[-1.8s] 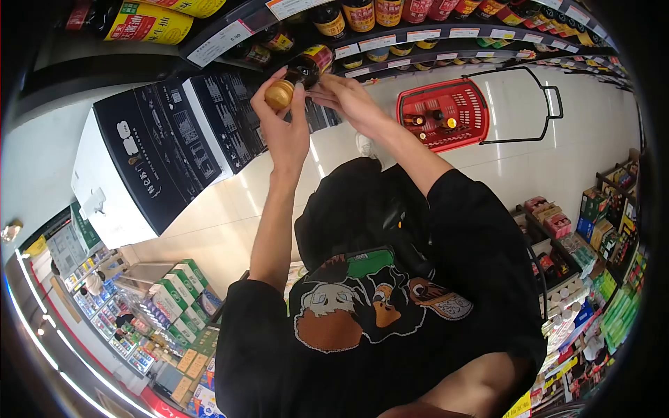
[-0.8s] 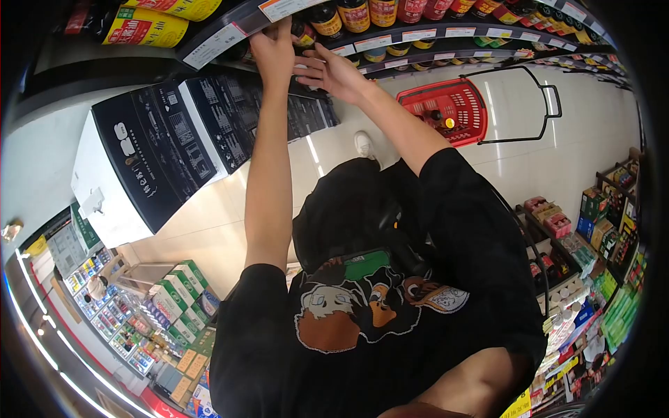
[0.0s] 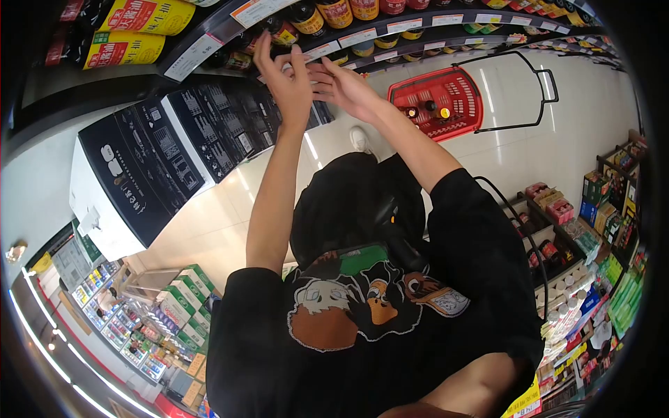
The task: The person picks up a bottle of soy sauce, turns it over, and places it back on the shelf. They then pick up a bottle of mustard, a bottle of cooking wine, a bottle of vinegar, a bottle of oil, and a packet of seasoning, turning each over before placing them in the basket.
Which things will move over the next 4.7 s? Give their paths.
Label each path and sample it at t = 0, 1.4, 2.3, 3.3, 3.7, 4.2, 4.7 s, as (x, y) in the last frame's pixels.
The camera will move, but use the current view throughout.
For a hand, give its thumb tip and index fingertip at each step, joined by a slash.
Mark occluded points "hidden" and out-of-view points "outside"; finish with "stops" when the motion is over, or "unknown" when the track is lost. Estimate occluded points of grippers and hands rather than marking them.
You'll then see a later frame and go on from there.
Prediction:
orange-capped soy sauce bottle with yellow label: (305, 18) (307, 27) (322, 103) (470, 159) (546, 180) (582, 165) (605, 113)
left hand: (299, 50)/(269, 33) (318, 28)/(304, 21) (281, 67)/(287, 61) (488, 159)/(481, 131) (567, 174)/(554, 162) (604, 145)/(597, 135) (626, 119)/(622, 105)
right hand: (326, 58)/(306, 70) (347, 70)/(325, 84) (353, 128)/(332, 116) (492, 198)/(464, 183) (565, 226)/(543, 217) (592, 194)/(582, 185) (609, 125)/(599, 122)

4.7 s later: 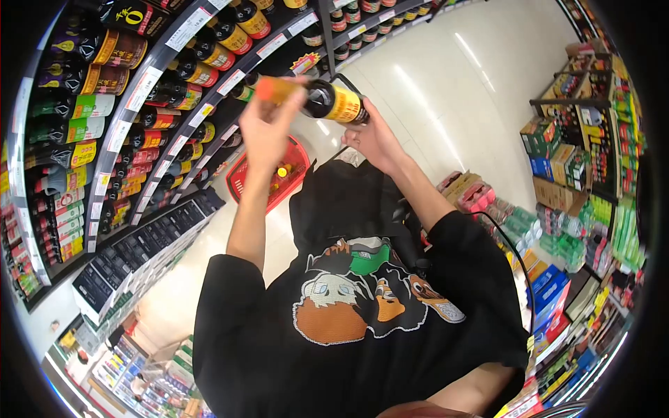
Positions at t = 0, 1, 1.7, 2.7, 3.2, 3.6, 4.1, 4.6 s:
orange-capped soy sauce bottle with yellow label: (326, 101) (276, 11) (274, 4) (274, 10) (273, 9) (273, 9) hidden hidden
left hand: (302, 94)/(292, 79) (286, 2)/outside outside outside (310, 62)/(308, 66) (337, 189)/(334, 190) (259, 268)/(263, 265) (178, 276)/(183, 274)
right hand: (364, 102)/(341, 115) outside/(276, 20) outside/(292, 12) (315, 0)/(306, 16) (343, 58)/(336, 72) (326, 148)/(323, 158) (247, 258)/(252, 261) (183, 259)/(186, 262)

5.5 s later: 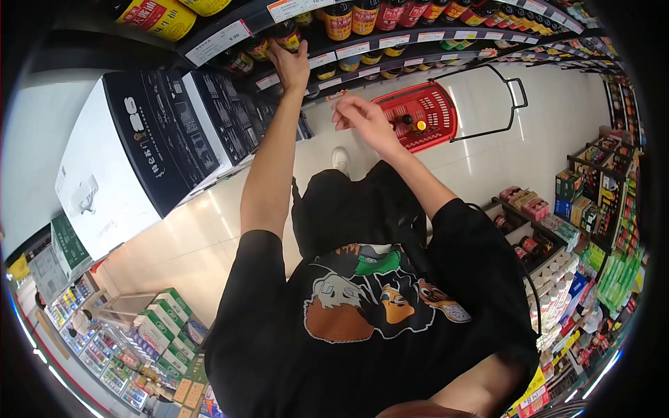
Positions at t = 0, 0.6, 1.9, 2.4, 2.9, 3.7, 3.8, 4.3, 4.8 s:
dark sauce bottle with gold cap: (256, 48) (256, 48) (256, 48) (256, 43) (278, 43) (285, 41) stops
dark bottle with red-yellow label: (286, 37) (310, 29) stops
dark bottle with red-yellow label: (238, 63) (238, 63) (238, 63) hidden hidden (236, 54) (235, 53) (244, 50) (259, 55)
left hand: (307, 43)/(270, 36) (323, 37)/(297, 33) (320, 31)/(286, 14) (269, 30)/(250, 34) (278, 22)/(261, 30) (255, 46)/(212, 54) (247, 44)/(206, 53) (242, 35)/(213, 41) (246, 34)/(231, 37)
right hand: (342, 105)/(335, 109) (346, 112)/(339, 117) (342, 58)/(336, 53) (309, 85)/(301, 87) (312, 102)/(303, 106) (301, 123)/(294, 128) (301, 124)/(294, 129) (315, 117)/(306, 125) (329, 125)/(320, 134)

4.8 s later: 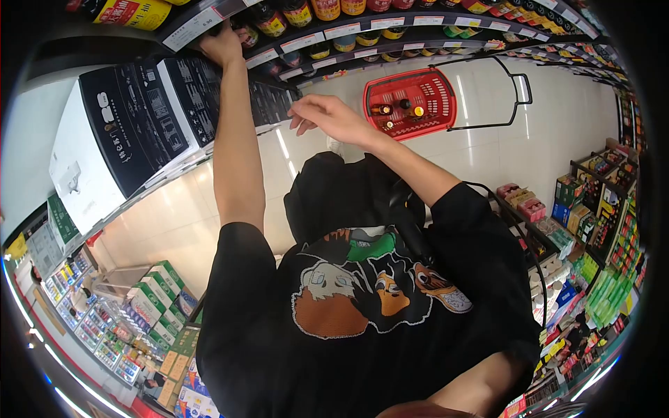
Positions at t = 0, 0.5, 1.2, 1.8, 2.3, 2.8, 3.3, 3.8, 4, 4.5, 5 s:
red wheeled shopping basket: (410, 103) (410, 103) (410, 103) (410, 103) (410, 103) (410, 103) (401, 106) (405, 108) (409, 107) (421, 107) (439, 105)
left hand: (228, 16)/(215, 19) (242, 20)/(217, 20) (367, 158)/(362, 151) (436, 163)/(429, 159) (486, 160)/(481, 155) (521, 142)/(515, 138) (534, 103)/(517, 91) (536, 110)/(522, 105) (540, 115)/(526, 110) (548, 122)/(533, 116) (554, 118)/(541, 114)
right hand: (299, 107)/(292, 115) (307, 123)/(301, 130) (463, 152)/(451, 148) (523, 179)/(514, 175) (542, 165)/(533, 161) (561, 136)/(552, 131) (585, 131)/(581, 131) (592, 133)/(588, 133) (592, 135)/(587, 135) (596, 139)/(591, 139) (609, 144)/(606, 144)

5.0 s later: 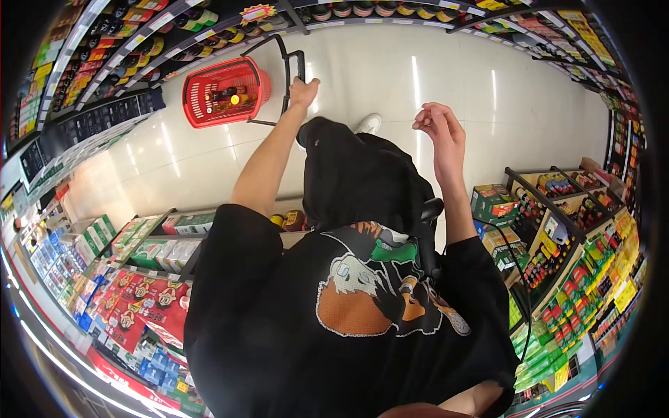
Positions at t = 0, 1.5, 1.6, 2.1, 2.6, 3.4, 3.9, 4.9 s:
red wheeled shopping basket: (226, 92) (315, 68) (324, 66) (364, 62) (393, 61) (445, 60) (475, 64) (461, 67)
left hand: (318, 80)/(299, 80) (468, 61)/(444, 53) (478, 64)/(451, 55) (514, 71)/(492, 62) (538, 83)/(516, 70) (563, 89)/(552, 75) (583, 99)/(576, 88) (509, 89)/(508, 88)
right hand: (437, 109)/(423, 109) (562, 74)/(554, 72) (569, 78)/(560, 77) (584, 100)/(577, 99) (592, 102)/(586, 102) (589, 103)/(582, 100) (577, 86)/(572, 83) (566, 89)/(569, 89)

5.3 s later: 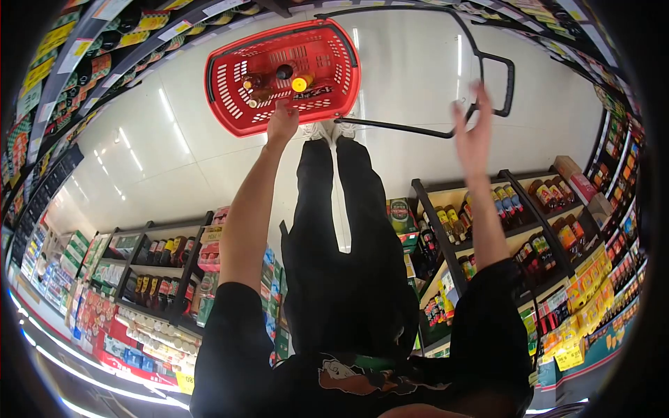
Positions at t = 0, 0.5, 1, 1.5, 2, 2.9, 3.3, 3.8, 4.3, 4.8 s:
yellow squeeze bottle with red neck band: (301, 84) (306, 77) (307, 81) (294, 140) (270, 173) (201, 402) hidden hidden hidden hidden
left hand: (295, 109)/(285, 100) (312, 87)/(292, 73) (305, 97)/(295, 82) (283, 164)/(270, 130) (239, 137)/(250, 93) (133, 331)/(190, 148) unknown
right hand: (456, 106)/(473, 86) (349, 145)/(348, 134) (348, 139)/(347, 129) (324, 152)/(332, 102) (280, 226)/(279, 178) (283, 342)/(332, 232) outside/(269, 301) outside unknown

